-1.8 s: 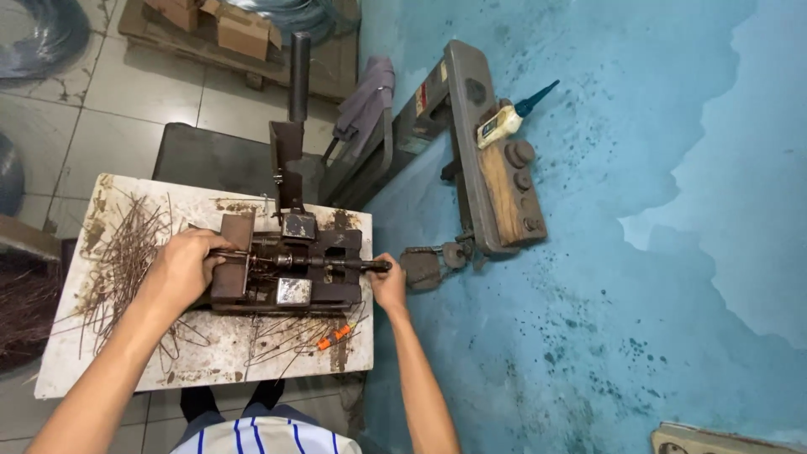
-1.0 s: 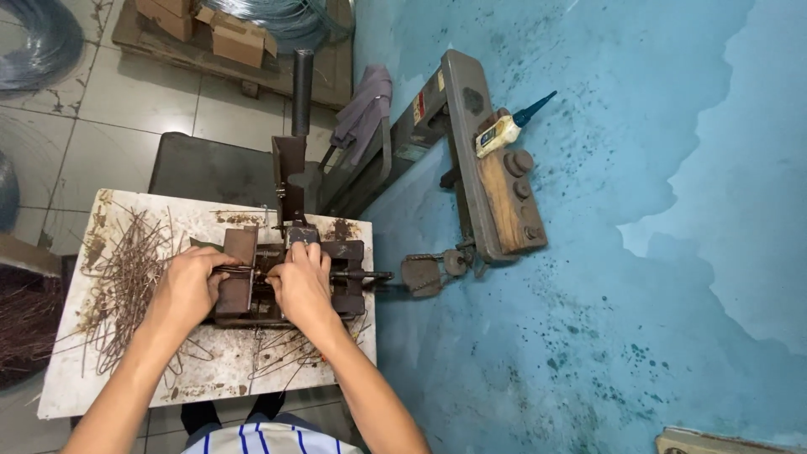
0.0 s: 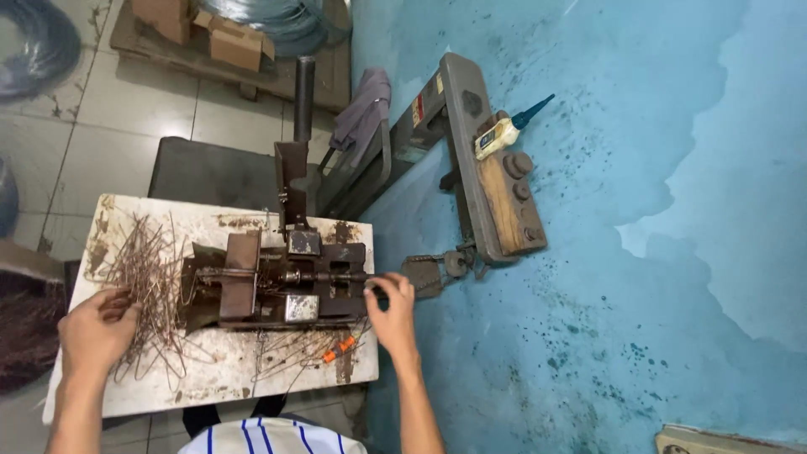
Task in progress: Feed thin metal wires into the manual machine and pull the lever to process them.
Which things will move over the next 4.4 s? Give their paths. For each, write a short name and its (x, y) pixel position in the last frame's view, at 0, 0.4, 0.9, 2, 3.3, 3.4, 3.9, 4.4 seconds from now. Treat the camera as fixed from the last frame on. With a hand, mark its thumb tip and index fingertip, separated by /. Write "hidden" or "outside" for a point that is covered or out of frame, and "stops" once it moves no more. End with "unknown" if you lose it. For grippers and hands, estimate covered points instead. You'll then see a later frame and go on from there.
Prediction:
thin metal wire: hidden hidden hidden (133, 287) (116, 245) (108, 230) (129, 237) (205, 253)
left hand: (140, 307)/(132, 295) (150, 302)/(143, 302) (159, 303)/(162, 294) (132, 295)/(133, 277) (111, 245)/(107, 234) (91, 237)/(88, 225) (128, 245)/(97, 238) (188, 261)/(154, 243)

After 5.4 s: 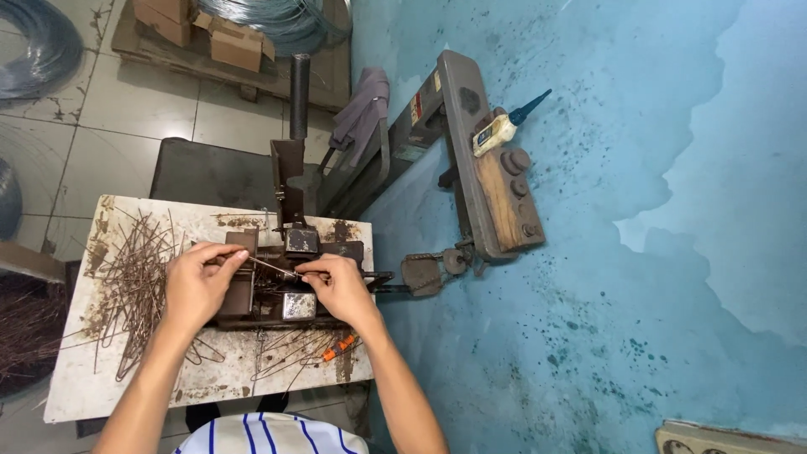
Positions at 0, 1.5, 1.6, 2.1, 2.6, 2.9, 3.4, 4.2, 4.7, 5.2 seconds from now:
thin metal wire: (262, 262) (253, 271) (255, 269) (254, 273) (250, 274) (251, 274) (253, 273) (245, 272) stops
left hand: (245, 261)/(243, 250) (238, 278)/(242, 277) (239, 280)/(245, 278) (243, 311)/(249, 270) (237, 297)/(239, 290) (252, 299)/(244, 293) (261, 307)/(249, 270) (255, 321)/(262, 276) (261, 317)/(262, 272) (259, 315)/(257, 274)
right hand: (305, 278)/(296, 268) (285, 280)/(269, 274) (285, 287)/(267, 276) (285, 293)/(272, 270) (264, 315)/(263, 298) (235, 347)/(233, 325) (236, 354)/(258, 313) (390, 280)/(395, 270) (393, 280)/(386, 276) (399, 283)/(392, 280)

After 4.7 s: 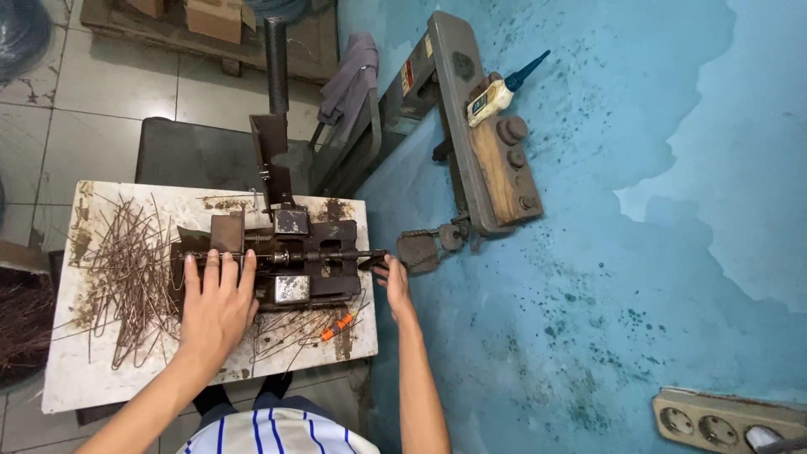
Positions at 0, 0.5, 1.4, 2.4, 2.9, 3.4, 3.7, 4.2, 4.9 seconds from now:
dark metal hand crank: (377, 259) (377, 256) (378, 273) (370, 258) (375, 295) (368, 255) (368, 283) (368, 257) (366, 261)
right hand: (389, 258)/(382, 254) (395, 260)/(388, 257) (367, 295)/(368, 297) (359, 298)/(361, 269) (348, 333)/(363, 312) (356, 272)/(358, 243) (364, 292)/(367, 284) (381, 250)/(365, 256) (362, 253)/(362, 266)

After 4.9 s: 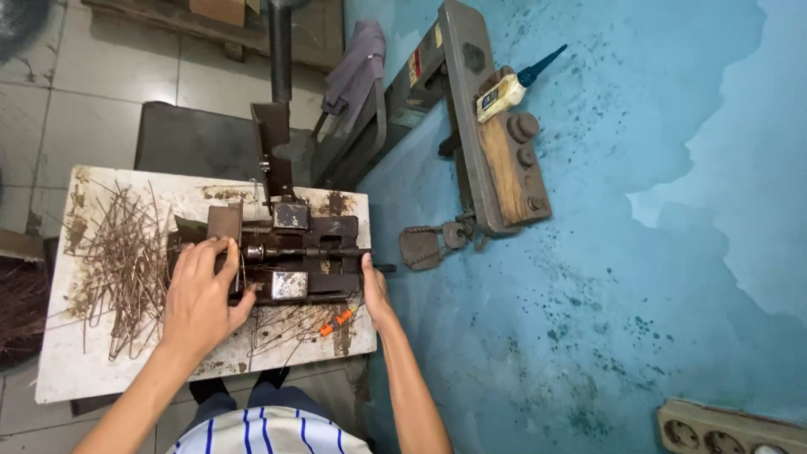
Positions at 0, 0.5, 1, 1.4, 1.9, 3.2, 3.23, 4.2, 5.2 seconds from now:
metal lever with black handle: (280, 110) (283, 106) (298, 172) (294, 254) stops
dark metal hand crank: (367, 257) (367, 255) (368, 254) (365, 255) (367, 256) (367, 256) (368, 257) (390, 274) (382, 287)
thin metal wire: (235, 248) hidden hidden hidden hidden (212, 246) stops
left hand: (251, 283)/(238, 246) (254, 132)/(259, 160) (274, 215)/(269, 182) (278, 288)/(260, 207) (286, 302)/(269, 215) (318, 310)/(283, 266) (318, 312)/(283, 267) stops
right hand: (364, 249)/(363, 262) (366, 253)/(364, 265) (366, 253)/(365, 263) (365, 254)/(364, 262) (366, 256)/(364, 263) (367, 254)/(367, 254) (370, 254)/(367, 255) (397, 302)/(405, 281) (394, 324)/(397, 322)

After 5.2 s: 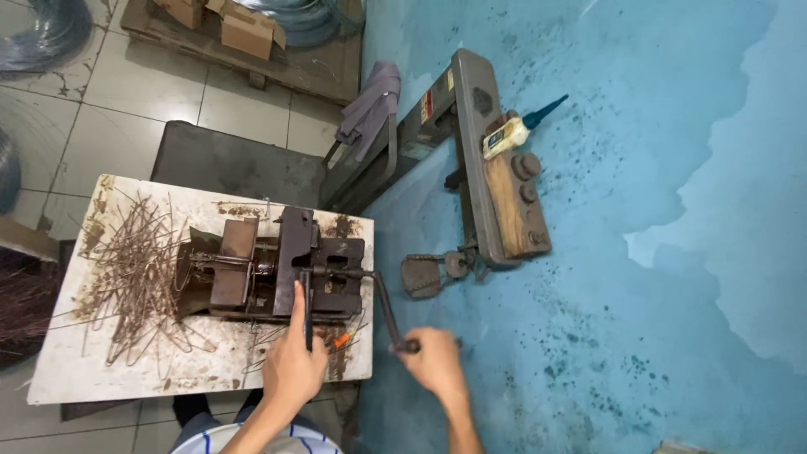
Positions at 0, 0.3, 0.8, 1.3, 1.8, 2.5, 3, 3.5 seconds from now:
dark metal hand crank: (387, 310) (394, 241) (371, 315) (389, 238) (371, 310) (373, 247) (396, 304) (386, 235)
right hand: (396, 347)/(399, 346) (414, 208)/(418, 210) (361, 354)/(374, 355) (407, 214)/(405, 200) (364, 356)/(374, 354) (385, 248)/(378, 220) (412, 352)/(403, 342) (402, 208)/(402, 193)

